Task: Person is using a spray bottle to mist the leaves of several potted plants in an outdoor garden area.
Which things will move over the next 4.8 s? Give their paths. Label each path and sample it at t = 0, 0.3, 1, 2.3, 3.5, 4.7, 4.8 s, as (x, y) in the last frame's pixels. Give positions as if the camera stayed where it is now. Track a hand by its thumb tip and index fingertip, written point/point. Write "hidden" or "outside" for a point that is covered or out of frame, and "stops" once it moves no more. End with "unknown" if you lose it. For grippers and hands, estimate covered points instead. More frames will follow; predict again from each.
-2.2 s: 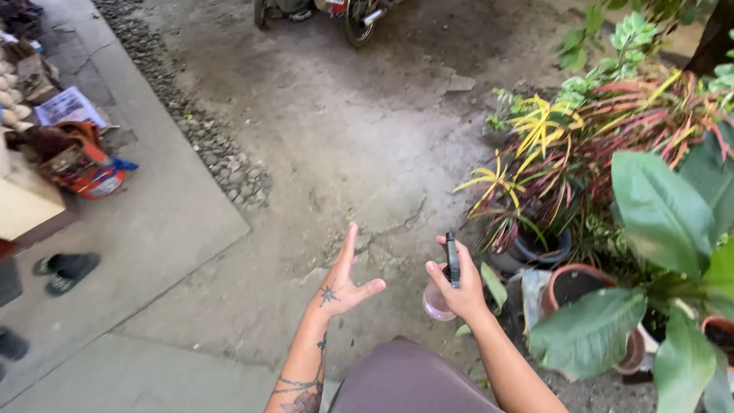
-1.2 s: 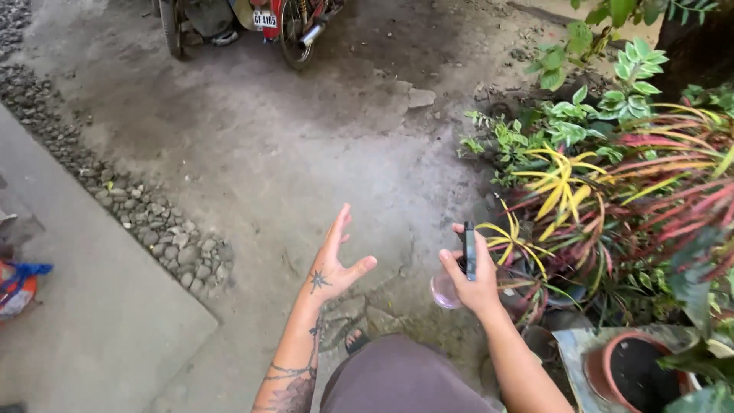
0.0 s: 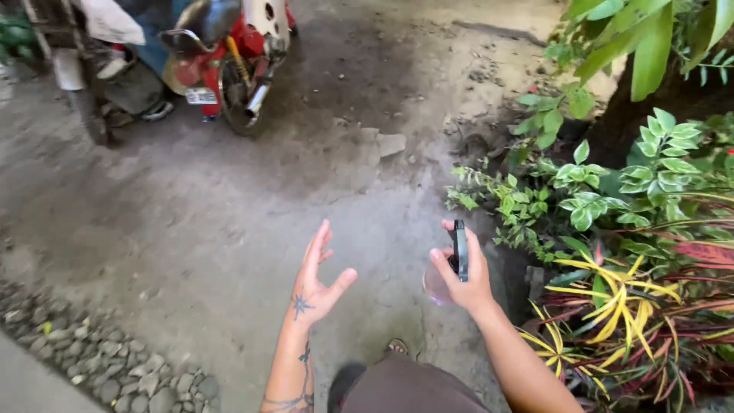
clear pink spray bottle with black trigger head: (451, 268) (458, 229) (436, 177) (514, 108) (532, 67) (554, 66) (553, 64)
left hand: (354, 272)/(324, 226) (368, 220)/(345, 176) (373, 141)/(376, 102) (469, 93)/(481, 58) (492, 62)/(512, 37) (513, 61)/(527, 36) (513, 61)/(528, 35)
right hand: (436, 251)/(449, 225) (445, 210)/(463, 186) (439, 156)/(466, 149) (514, 95)/(529, 86) (535, 51)/(551, 47) (555, 51)/(583, 41) (555, 50)/(581, 38)

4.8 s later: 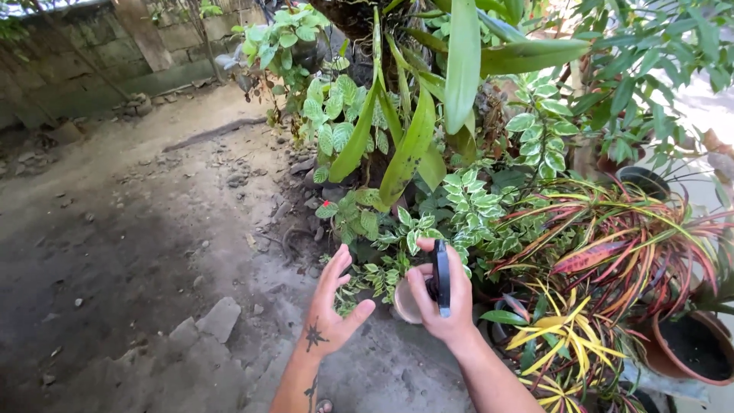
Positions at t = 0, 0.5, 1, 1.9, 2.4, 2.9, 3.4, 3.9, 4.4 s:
clear pink spray bottle with black trigger head: (427, 289) (397, 275) (408, 265) (410, 270) (409, 276) (396, 275) (370, 270) (330, 266) (317, 265)
left hand: (370, 301)/(346, 250) (335, 269)/(319, 216) (355, 236)/(347, 206) (357, 262)/(324, 199) (365, 280)/(342, 214) (386, 304)/(387, 234) (386, 262)/(375, 222) (344, 248)/(346, 226) (324, 244)/(328, 227)
right hand: (410, 270)/(422, 242) (385, 256)/(399, 230) (397, 245)/(404, 223) (399, 252)/(408, 231) (399, 256)/(410, 235) (368, 267)/(391, 227) (352, 285)/(374, 220) (382, 257)/(402, 204) (396, 246)/(418, 197)

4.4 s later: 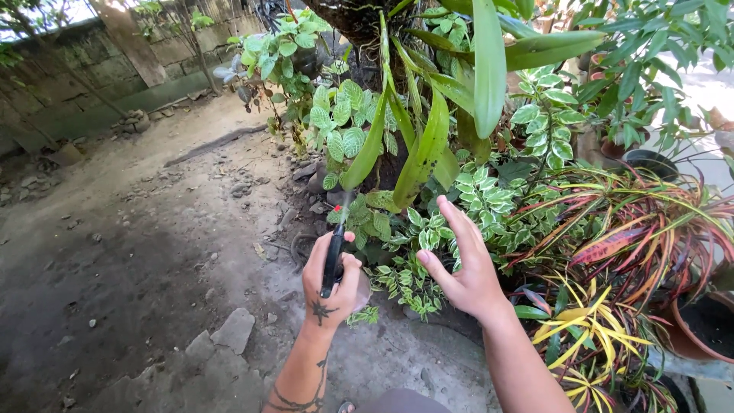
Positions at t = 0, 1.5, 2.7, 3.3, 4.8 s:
clear pink spray bottle with black trigger head: (341, 276) (327, 180) (326, 175) (319, 174) (334, 186)
left hand: (346, 255)/(349, 238) (341, 145)/(343, 128) (338, 150)/(344, 129) (329, 151)/(336, 131) (349, 167)/(358, 147)
right hand: (419, 253)/(440, 202) (409, 168)/(426, 116) (410, 159)/(428, 107) (405, 160)/(423, 105) (410, 164)/(431, 113)

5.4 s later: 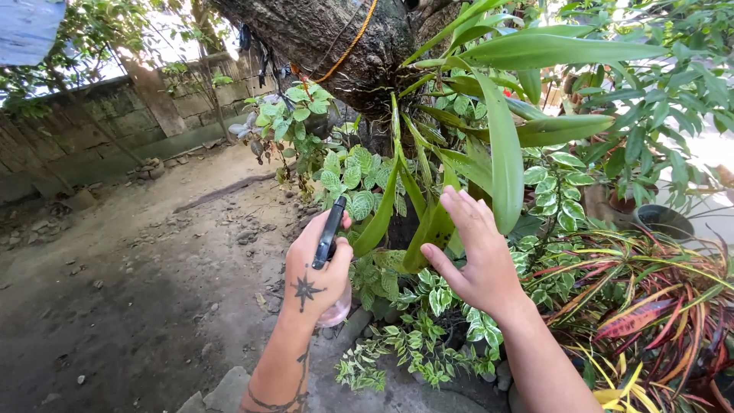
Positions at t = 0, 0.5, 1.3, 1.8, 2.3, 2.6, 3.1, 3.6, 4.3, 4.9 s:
clear pink spray bottle with black trigger head: (330, 268) (345, 265) (396, 246) (420, 265) (429, 271) (429, 273) (427, 283) (434, 290) (441, 317) (444, 345)
left hand: (342, 242)/(348, 220) (360, 242)/(366, 221) (421, 230)/(396, 200) (401, 248)/(391, 196) (369, 232)/(350, 189) (369, 235)/(350, 192) (370, 240)/(353, 199) (373, 251)/(357, 207) (395, 301)/(380, 252) (445, 381)/(446, 296)
right hand: (418, 246)/(438, 194) (425, 246)/(445, 196) (365, 284)/(395, 197) (409, 255)/(426, 205) (413, 261)/(427, 217) (416, 261)/(427, 217) (415, 273)/(425, 231) (422, 279)/(435, 238) (428, 305)/(442, 263) (415, 353)/(448, 291)

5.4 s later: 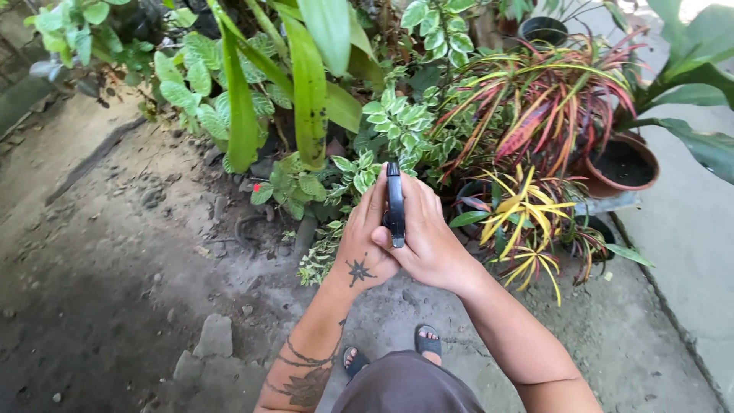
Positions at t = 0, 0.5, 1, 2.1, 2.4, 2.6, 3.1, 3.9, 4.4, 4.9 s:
clear pink spray bottle with black trigger head: (393, 220) (437, 230) (496, 249) (487, 255) (486, 241) (489, 235) (512, 238) (524, 230) (547, 211) (538, 212)
left hand: (404, 235)/(384, 170) (459, 232)/(450, 186) (514, 246)/(521, 211) (496, 244)/(504, 231) (499, 229)/(505, 213) (497, 225)/(505, 209) (515, 224)/(517, 210) (524, 219)/(531, 205) (553, 201)/(563, 185) (543, 198)/(550, 185)
right hand: (369, 237)/(390, 168) (428, 248)/(455, 185) (524, 267)/(560, 217) (590, 242)/(619, 206) (591, 228)/(622, 195) (595, 218)/(623, 183) (614, 190)/(625, 154) (575, 175)/(578, 150) (564, 172)/(570, 158) (576, 172)/(581, 161)

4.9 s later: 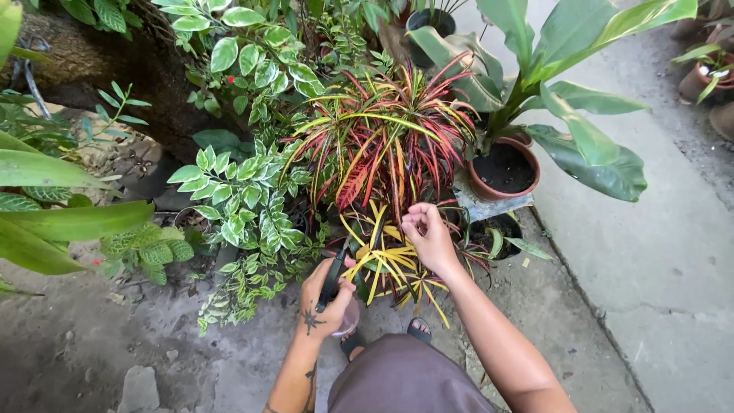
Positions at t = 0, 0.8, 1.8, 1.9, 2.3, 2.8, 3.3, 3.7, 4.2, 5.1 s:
clear pink spray bottle with black trigger head: (337, 299) (349, 312) (309, 313) (311, 311) (323, 307) (330, 305) (327, 304) (340, 309) (345, 311) (330, 308)
left hand: (346, 279)/(351, 265) (361, 297)/(369, 284) (313, 294)/(312, 274) (315, 291)/(316, 271) (334, 289)/(337, 277) (340, 282)/(345, 260) (333, 285)/(339, 270) (353, 288)/(359, 273) (358, 289)/(365, 271) (340, 288)/(343, 274)
right hand: (405, 225)/(411, 211) (425, 238)/(432, 224) (417, 238)/(424, 225) (417, 239)/(424, 225) (419, 240)/(424, 226) (420, 238)/(424, 228) (423, 237)/(427, 226) (424, 240)/(428, 229) (425, 241)/(430, 230) (420, 244)/(426, 230)

